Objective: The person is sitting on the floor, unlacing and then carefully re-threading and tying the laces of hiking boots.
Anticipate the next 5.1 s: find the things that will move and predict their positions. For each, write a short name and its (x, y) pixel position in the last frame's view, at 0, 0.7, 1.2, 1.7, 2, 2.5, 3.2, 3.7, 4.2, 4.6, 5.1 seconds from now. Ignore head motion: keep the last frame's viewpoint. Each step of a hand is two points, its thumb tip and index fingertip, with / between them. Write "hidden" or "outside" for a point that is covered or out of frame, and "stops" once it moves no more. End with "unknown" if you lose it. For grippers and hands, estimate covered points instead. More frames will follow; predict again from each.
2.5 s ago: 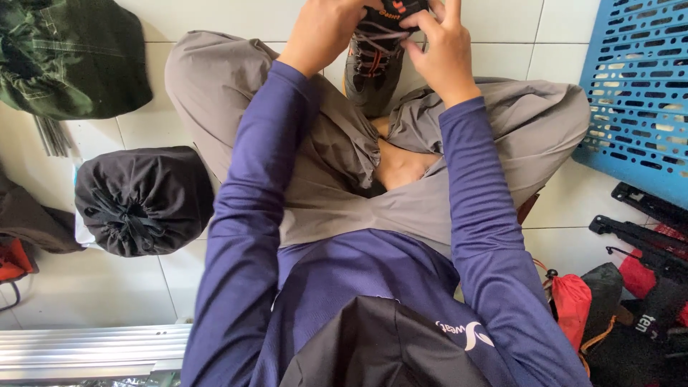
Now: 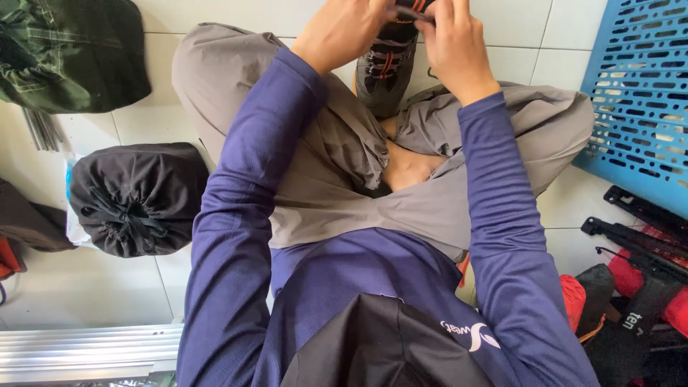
gray and orange hiking boot: (387, 49) (389, 49) (389, 49) (390, 50) (392, 47) (388, 53) (394, 62) (403, 57) (401, 55) (402, 51) (402, 47)
left hand: (393, 21)/(385, 18) (365, 18)/(367, 13) (379, 20)/(375, 7) (377, 6)/outside outside (350, 34)/(355, 6) (272, 30)/(278, 37) (378, 102)/(387, 92) (362, 53)/(363, 61) (376, 20)/outside (386, 25)/outside
right hand: (421, 24)/(427, 13) (431, 33)/(431, 26) (426, 29)/(426, 14) (425, 29)/(427, 17) (428, 29)/(430, 15) (432, 43)/(440, 17) (534, 59)/(519, 59) (413, 104)/(412, 97) (431, 93)/(432, 86) (418, 36)/outside (421, 1)/outside

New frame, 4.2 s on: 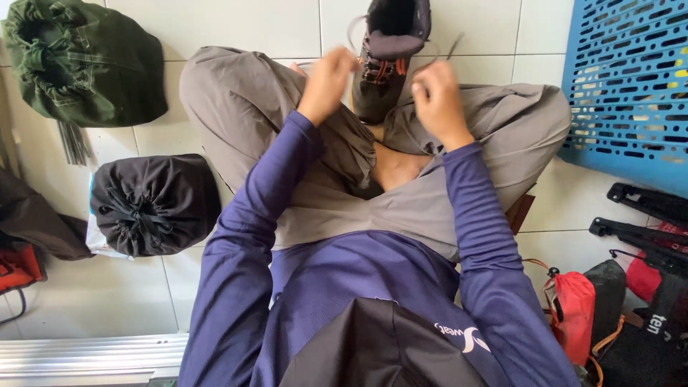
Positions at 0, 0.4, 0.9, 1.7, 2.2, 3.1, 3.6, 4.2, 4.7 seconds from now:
left hand: (350, 57)/(352, 65) (360, 27)/outside (369, 30)/outside (368, 27)/outside (366, 28)/outside (371, 28)/(367, 24) (378, 1)/outside (382, 35)/(384, 26) (383, 31)/(384, 24)
right hand: (415, 89)/(416, 82) (399, 38)/(412, 3) (400, 8)/outside (420, 39)/(424, 19) (420, 14)/outside (436, 33)/(437, 20) outside (409, 45)/(414, 39) (410, 45)/(415, 37)

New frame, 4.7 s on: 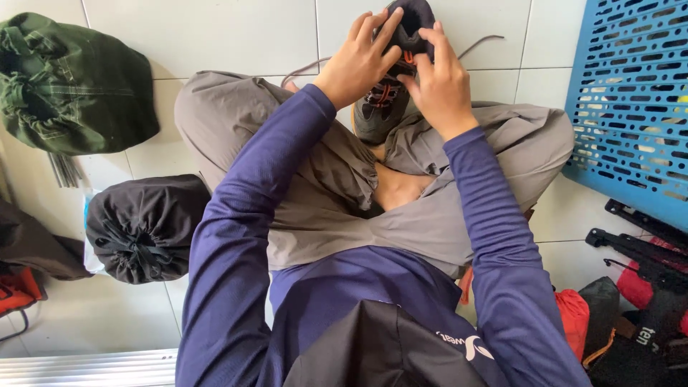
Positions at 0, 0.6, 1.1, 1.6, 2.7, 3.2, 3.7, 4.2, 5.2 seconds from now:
gray and orange hiking boot: (390, 74) (391, 74) (391, 72) (390, 74) (405, 99) (407, 120) (407, 126) (408, 112) (392, 80)
left hand: (384, 55)/(385, 49) (383, 48)/(394, 36) (370, 35)/(372, 18) (375, 46)/(384, 21) (383, 194)/(393, 179) (387, 222)/(407, 212) (408, 247)/(407, 255) (401, 129)/(417, 132) (378, 107)/(380, 119)
right hand: (412, 70)/(417, 64) (419, 53)/(419, 40) (442, 62)/(445, 50) (445, 54)/(440, 39) (437, 190)/(422, 203) (449, 225)/(441, 220) (409, 243)/(396, 246) (373, 240)/(380, 246) (385, 119)/(383, 92)

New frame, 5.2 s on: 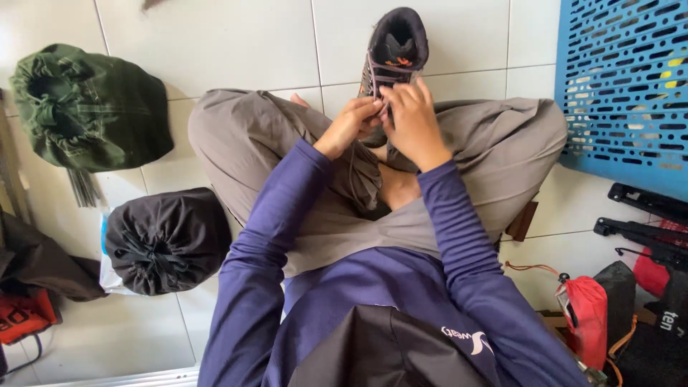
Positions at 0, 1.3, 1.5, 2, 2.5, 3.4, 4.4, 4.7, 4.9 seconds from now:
gray and orange hiking boot: (390, 75) (387, 77) (389, 75) (390, 76) (384, 67) (385, 65) stops
left hand: (379, 102)/(382, 114) (348, 63)/(343, 66) (367, 51)/(367, 28) (397, 54)/(393, 48) (384, 15)/(382, 12) (395, 31)/(382, 29) (358, 63)/(347, 56) (347, 58)/(338, 73) (345, 50)/(342, 48)
right hand: (387, 114)/(383, 88) (532, 86)/(515, 72) (516, 87)/(499, 73) (370, 115)/(409, 69) (378, 116)/(399, 54) (363, 110)/(389, 69) (390, 67)/(402, 59) (411, 61)/(415, 64) (417, 57)/(421, 61)

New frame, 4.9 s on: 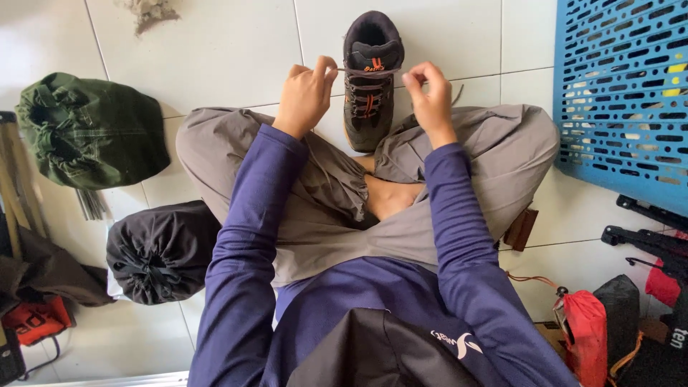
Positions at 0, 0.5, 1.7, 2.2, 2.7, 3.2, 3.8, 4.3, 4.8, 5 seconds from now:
left hand: (334, 71)/(331, 69) (370, 91)/(368, 94) (371, 96)/(372, 89) (362, 92)/(382, 82) (366, 97)/(372, 99) (371, 107)/(371, 100) (368, 100)/(362, 98) (368, 109)/(359, 107) (343, 94)/(340, 99) (325, 79)/(322, 88)
right hand: (406, 77)/(410, 81) (420, 77)/(417, 87) (381, 95)/(381, 94) (392, 91)/(381, 94) (381, 101)/(377, 98) (376, 98)/(384, 93) (368, 105)/(371, 111) (373, 97)/(375, 100) (426, 79)/(432, 88) (435, 78)/(439, 86)

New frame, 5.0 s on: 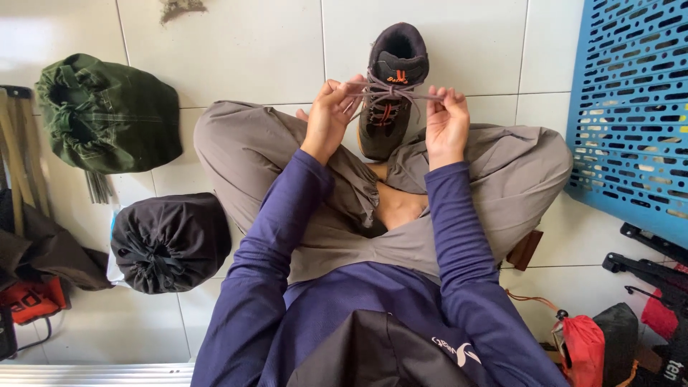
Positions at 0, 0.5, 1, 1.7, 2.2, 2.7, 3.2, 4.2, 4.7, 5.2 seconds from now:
gray and orange hiking boot: (390, 92) (392, 97) (397, 91) (389, 91) (385, 80) (392, 83) (394, 84) (393, 91) outside outside
left hand: (344, 83)/(340, 92) (340, 65)/(338, 73) (393, 127)/(392, 122) (409, 68)/(406, 45) (406, 60)/(397, 59) (410, 80)/(403, 75) (406, 72)/(404, 70) (405, 85)/(402, 78) (388, 7)/(389, 4) (399, 14)/(397, 14)
right hand: (452, 88)/(456, 96) (467, 82)/(476, 86) (385, 98)/(401, 100) (404, 85)/(407, 93) (410, 46)/(412, 46) (406, 43)/(406, 48) (411, 49)/(405, 34) (429, 74)/(423, 75) outside outside

